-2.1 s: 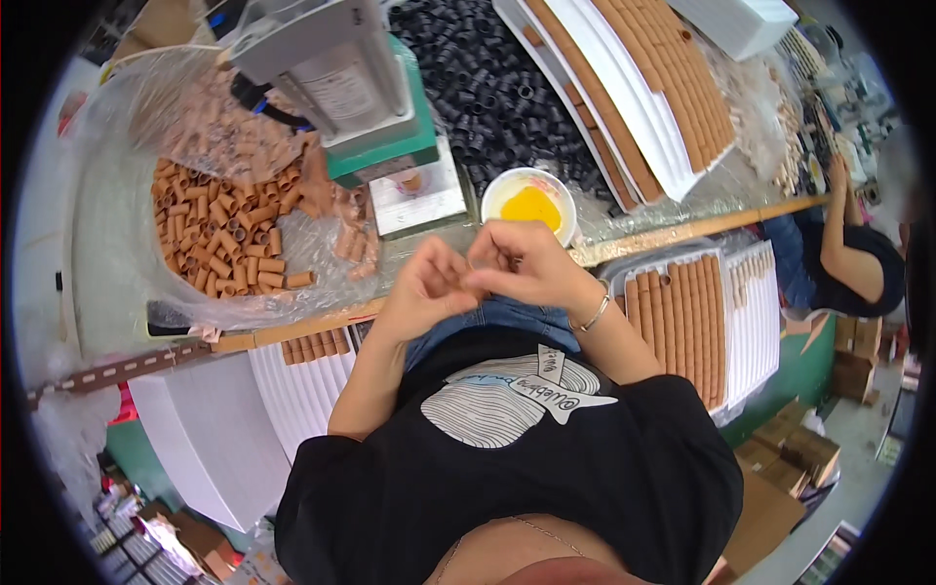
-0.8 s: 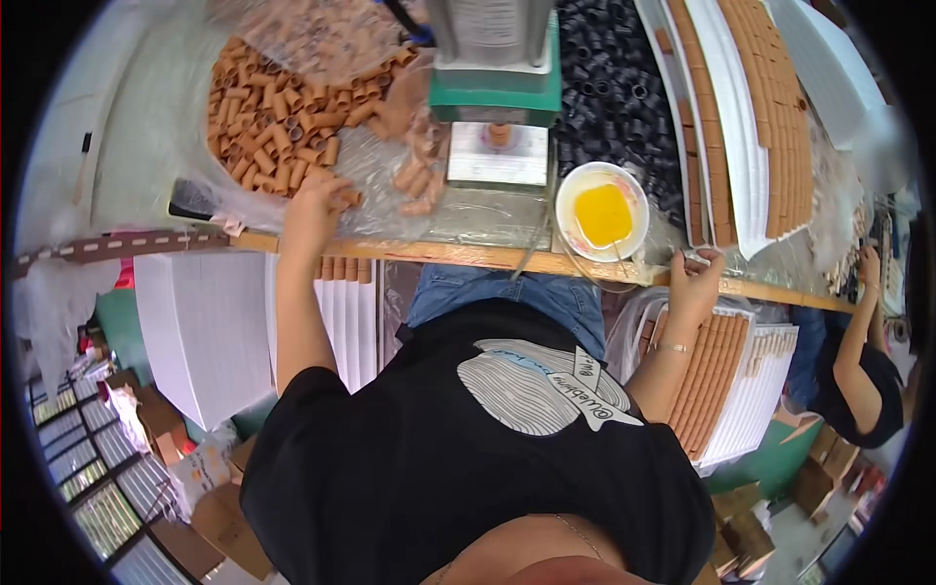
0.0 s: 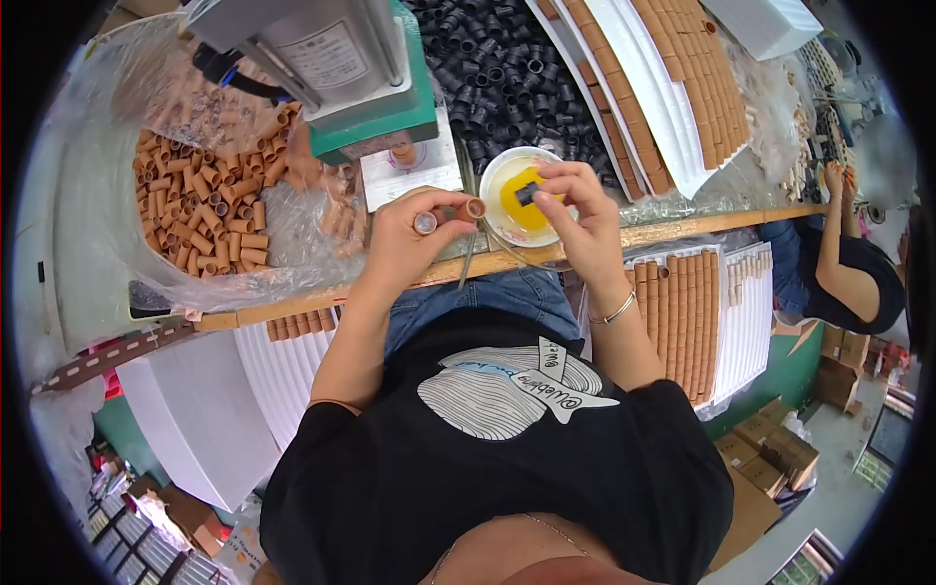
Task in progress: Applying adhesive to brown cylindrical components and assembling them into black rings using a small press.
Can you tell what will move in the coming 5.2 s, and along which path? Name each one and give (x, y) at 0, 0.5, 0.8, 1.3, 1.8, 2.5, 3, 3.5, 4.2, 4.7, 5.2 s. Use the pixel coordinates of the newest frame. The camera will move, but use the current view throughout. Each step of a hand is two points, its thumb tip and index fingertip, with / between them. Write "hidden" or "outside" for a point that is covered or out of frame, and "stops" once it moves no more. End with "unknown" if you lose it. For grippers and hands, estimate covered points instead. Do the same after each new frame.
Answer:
assembled brown tube: (426, 222) (419, 220) (404, 221) (394, 220) (412, 240) (436, 270) hidden hidden (296, 232) (402, 228) (423, 215)
assembled brown tube: (402, 154) (402, 154) (402, 154) (402, 154) (386, 160) (452, 284) (454, 257) (385, 237) (295, 213) (416, 213) (441, 202)
brown tube: (471, 211) (459, 201) (445, 200) (421, 202) (405, 157) stops
black ring: (526, 193) (466, 192) (456, 195) (448, 198) hidden hidden hidden hidden hidden hidden hidden
short brown cap: hidden hidden (692, 79) (470, 196) (428, 147) hidden hidden hidden hidden hidden hidden
brown tube: hidden hidden hidden hidden hidden hidden hidden hidden (323, 207) (449, 221) (477, 208)
black ring: hidden hidden hidden hidden hidden hidden hidden hidden hidden (539, 211) (500, 196)
left hand: (471, 232)/(469, 202) (461, 220)/(454, 195) (443, 215)/(442, 191) (429, 218)/(423, 191) (408, 161)/(389, 135) (454, 279)/(473, 268) (489, 265)/(466, 239) (234, 192)/(221, 187) (306, 218)/(307, 202) (421, 218)/(430, 208) (457, 206)/(454, 197)
right hand: (536, 205)/(541, 196) (600, 132)/(614, 126) (670, 76)/(688, 79) (472, 211)/(462, 154) (428, 161)/(442, 139) (459, 253)/(458, 248) (460, 220)/(483, 232) (545, 151)/(560, 157) (545, 126)/(548, 122) (555, 220)/(546, 215) (515, 207)/(521, 197)

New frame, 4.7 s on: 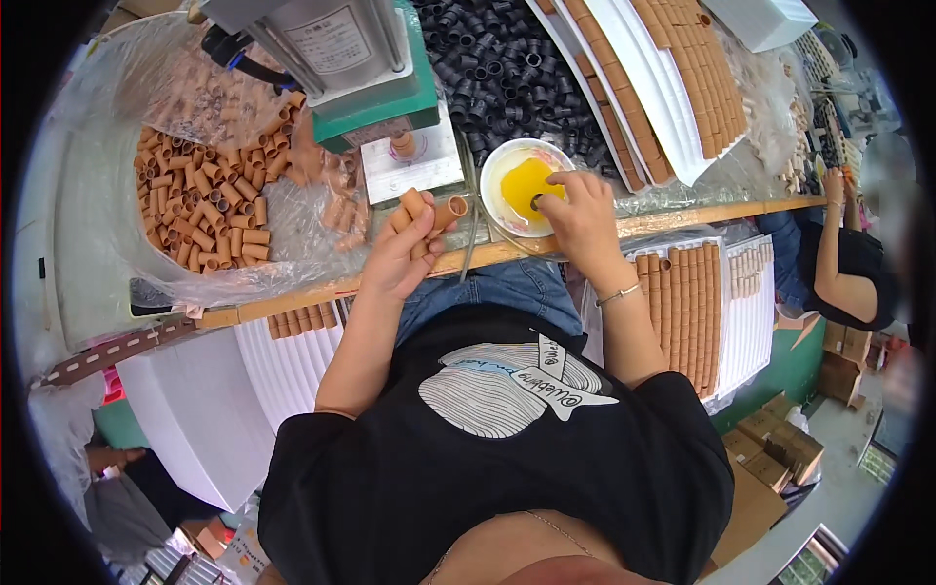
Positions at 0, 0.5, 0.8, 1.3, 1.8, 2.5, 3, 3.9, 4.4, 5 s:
assembled brown tube: (402, 221) (423, 207) (413, 205) (388, 199) (370, 209) (332, 180) (421, 258) (498, 235) (464, 291) (261, 348)
assembled brown tube: (415, 205) (440, 193) (428, 190) (401, 179) (382, 191) (340, 164) (441, 249) (529, 237) (490, 287) (270, 341)
brown tube: (402, 145) (402, 145) (402, 145) (402, 145) (402, 145) (364, 161) (458, 274) (553, 239) (503, 310) (277, 326)
brown tube: (449, 212) (476, 199) (463, 193) (441, 180) (418, 200) (415, 149) (406, 142) stops
black ring: (538, 202) (499, 186) (481, 185) (464, 172) (446, 195) hidden hidden hidden hidden hidden
short brown cap: hidden hidden hidden (661, 59) (462, 194) hidden hidden hidden hidden hidden
left hand: (421, 210)/(430, 201) (457, 198)/(454, 190) (444, 196)/(440, 184) (426, 185)/(412, 173) (419, 203)/(394, 188) (370, 169)/(343, 159) (445, 278)/(442, 242) (538, 252)/(525, 223) (504, 315)/(496, 285) (281, 340)/(274, 342)
right hand: (554, 210)/(546, 206) (514, 196)/(520, 185) (570, 114)/(585, 102) (654, 65)/(671, 67) (469, 212)/(454, 175) (410, 158)/(424, 131) (455, 263)/(454, 247) (548, 235)/(561, 224) (505, 287)/(515, 278) (457, 329)/(452, 307)

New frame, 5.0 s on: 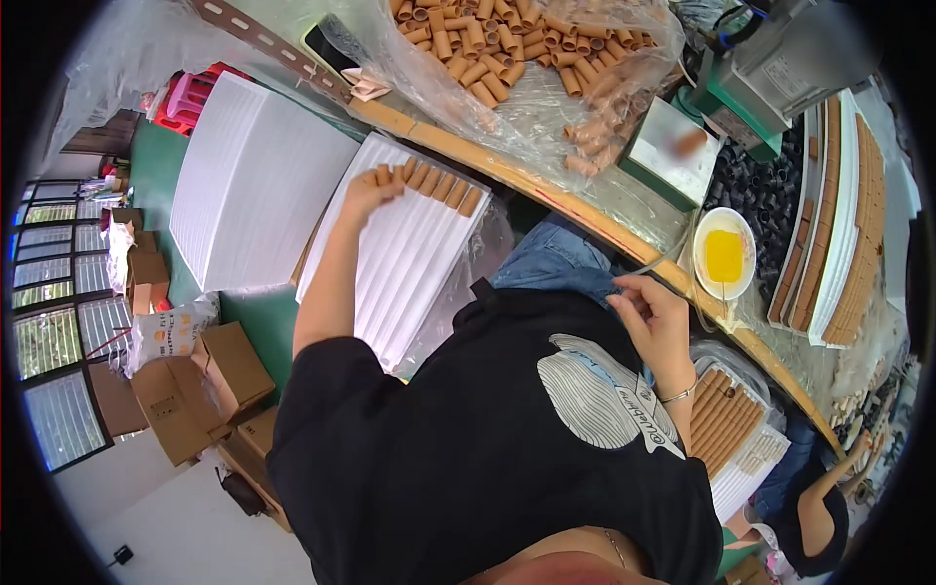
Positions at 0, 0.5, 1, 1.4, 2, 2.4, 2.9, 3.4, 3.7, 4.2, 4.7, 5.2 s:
assembled brown tube: (383, 175) (376, 157) stops
assembled brown tube: (398, 177) (384, 163) stops
brown tube: hidden hidden hidden hidden hidden hidden hidden hidden hidden (654, 195) (736, 254) (700, 220)
black ring: hidden hidden hidden hidden hidden hidden (738, 271) (745, 276) (748, 279) (736, 270) (746, 263) (707, 224)
left hand: (401, 186)/(392, 183) (387, 164)/(373, 160) (349, 162)/(341, 158) (359, 162)/(349, 160) (549, 195)/(555, 184) (647, 235)/(648, 227) (567, 122)/(561, 113) (598, 194)/(616, 182) (566, 128)/(566, 117) (640, 206)/(650, 187) (721, 262)/(733, 246) (692, 229)/(699, 216)
right hand: (611, 303)/(622, 283) (608, 301)/(616, 286) (641, 311)/(651, 303) (732, 321)/(732, 321) (758, 291)/(758, 296) (759, 290)/(758, 292) (737, 283)/(743, 281) (763, 294)/(765, 300) (753, 292)/(758, 293) (739, 282)/(742, 281) (748, 280)/(756, 281) (807, 325)/(816, 338)

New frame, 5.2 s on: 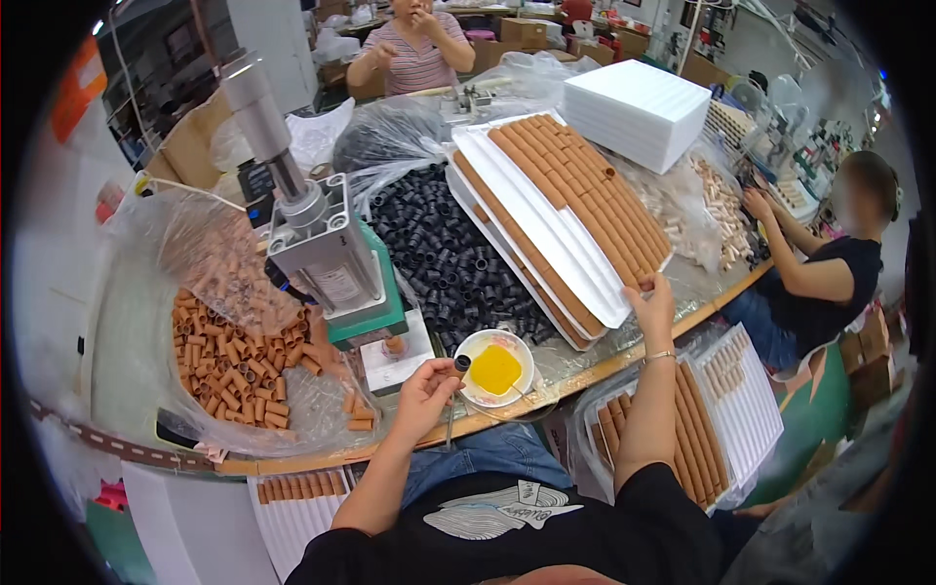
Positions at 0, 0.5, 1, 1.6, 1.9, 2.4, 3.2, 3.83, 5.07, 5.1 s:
brown tube: (393, 345) (393, 345) (393, 345) (359, 338) (339, 424) hidden hidden hidden hidden hidden
brown tube: (450, 371) (433, 368) (430, 388) (396, 331) (388, 340) (388, 340) (378, 343) (317, 562) hidden hidden
short brown cap: (646, 285) (638, 292) (453, 386) hidden hidden hidden hidden hidden hidden hidden
black ring: hidden hidden hidden hidden hidden hidden hidden (554, 336) (501, 355) (501, 357)
left hand: (455, 380)/(454, 364) (440, 375)/(441, 359) (440, 395)/(433, 373) (371, 345)/(361, 332) (336, 424)/(335, 404) outside (392, 341)/(382, 329) (328, 555)/(325, 560) (348, 435)/(337, 413) (348, 435)/(336, 413)
right hand: (624, 293)/(641, 286) (631, 301)/(647, 290) (458, 396)/(441, 367) (395, 345)/(405, 331) (417, 379)/(425, 346) (452, 474)/(441, 454) (562, 345)/(562, 341) (554, 337)/(554, 331) (507, 356)/(505, 354) (508, 357)/(505, 354)

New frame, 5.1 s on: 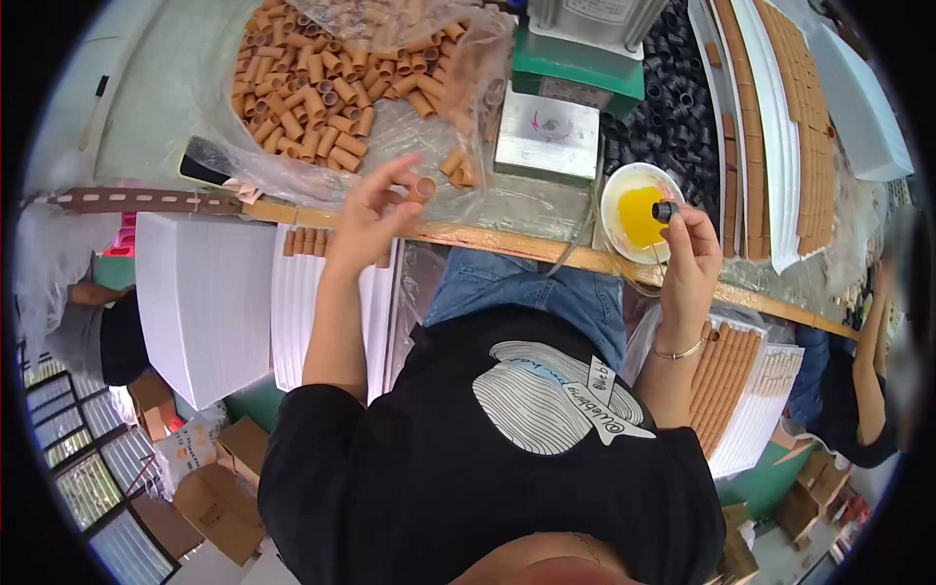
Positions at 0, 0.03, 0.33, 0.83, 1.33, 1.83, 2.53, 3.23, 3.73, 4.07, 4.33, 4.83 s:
brown tube: (423, 190) (424, 191) (529, 184) (594, 200) (564, 174) (542, 169) (550, 114) stops
black ring: (664, 211) (663, 212) (633, 215) (613, 198) (575, 183) hidden hidden hidden hidden hidden hidden hidden
short brown cap: hidden hidden hidden hidden (807, 236) (577, 185) hidden hidden hidden hidden hidden hidden
brown tube: hidden hidden hidden hidden hidden hidden (429, 162) (569, 207) (588, 193) (596, 204) (570, 193) (559, 169)
black ring: hidden hidden hidden hidden hidden hidden hidden (639, 225) (602, 203) (588, 200) (560, 188) (575, 187)
short brown cap: hidden hidden hidden hidden hidden hidden hidden hidden hidden hidden (804, 213) (592, 197)
left hand: (426, 211)/(423, 178) (428, 212)/(424, 178) (506, 178)/(530, 173) (577, 190)/(607, 197) (547, 174)/(559, 158) (553, 183)/(542, 147) (433, 164)/(423, 157) (553, 221)/(559, 193) (567, 188)/(594, 189) (567, 189)/(591, 195) (539, 176)/(562, 171) (557, 176)/(539, 142)
right hand: (671, 216)/(668, 211) (672, 218)/(669, 212) (645, 223)/(643, 216) (620, 217)/(635, 208) (793, 219)/(805, 227) (566, 201)/(581, 142) (674, 202)/(684, 194) (643, 238)/(644, 231) (614, 223)/(623, 216) (649, 220)/(665, 207) (793, 198)/(805, 207) (587, 215)/(605, 170)

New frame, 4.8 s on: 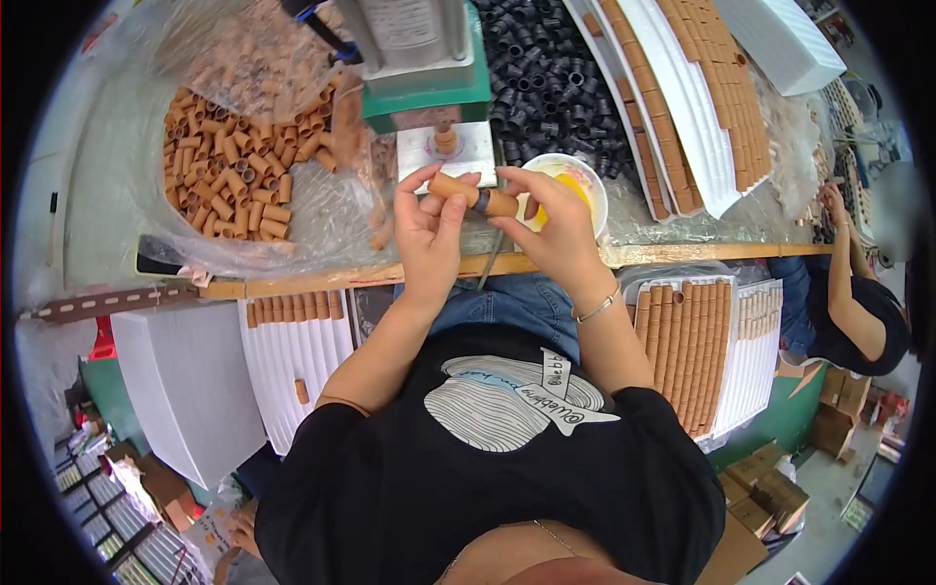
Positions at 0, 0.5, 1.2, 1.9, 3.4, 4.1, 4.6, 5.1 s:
brown tube: (445, 139) (445, 139) (347, 204) (327, 226) (446, 203) (414, 194) (417, 176) (318, 296)
brown tube: (452, 190) (465, 180) (444, 141) (444, 141) (444, 141) (444, 141) (444, 141) (345, 301)
short brown cap: (502, 205) (483, 195) hidden hidden hidden hidden hidden hidden
brown tube: hidden hidden hidden (350, 221) (459, 193) (455, 181) (490, 168) (466, 136)
black ring: hidden hidden hidden (627, 189) (489, 199) (478, 196) hidden hidden
short brown cap: hidden hidden hidden hidden (740, 135) (499, 190) hidden hidden
left hand: (460, 195)/(439, 168) (466, 194)/(450, 165) (364, 204)/(355, 190) (356, 234)/(341, 218) (448, 191)/(464, 192) (453, 187)/(435, 173) (466, 178)/(439, 148) (353, 303)/(346, 297)
right hand: (501, 223)/(508, 176) (479, 207)/(483, 182) (583, 163)/(589, 152) (622, 193)/(631, 191) (718, 122)/(737, 126) (491, 215)/(491, 166) (479, 194)/(486, 168) (467, 159)/(486, 124)

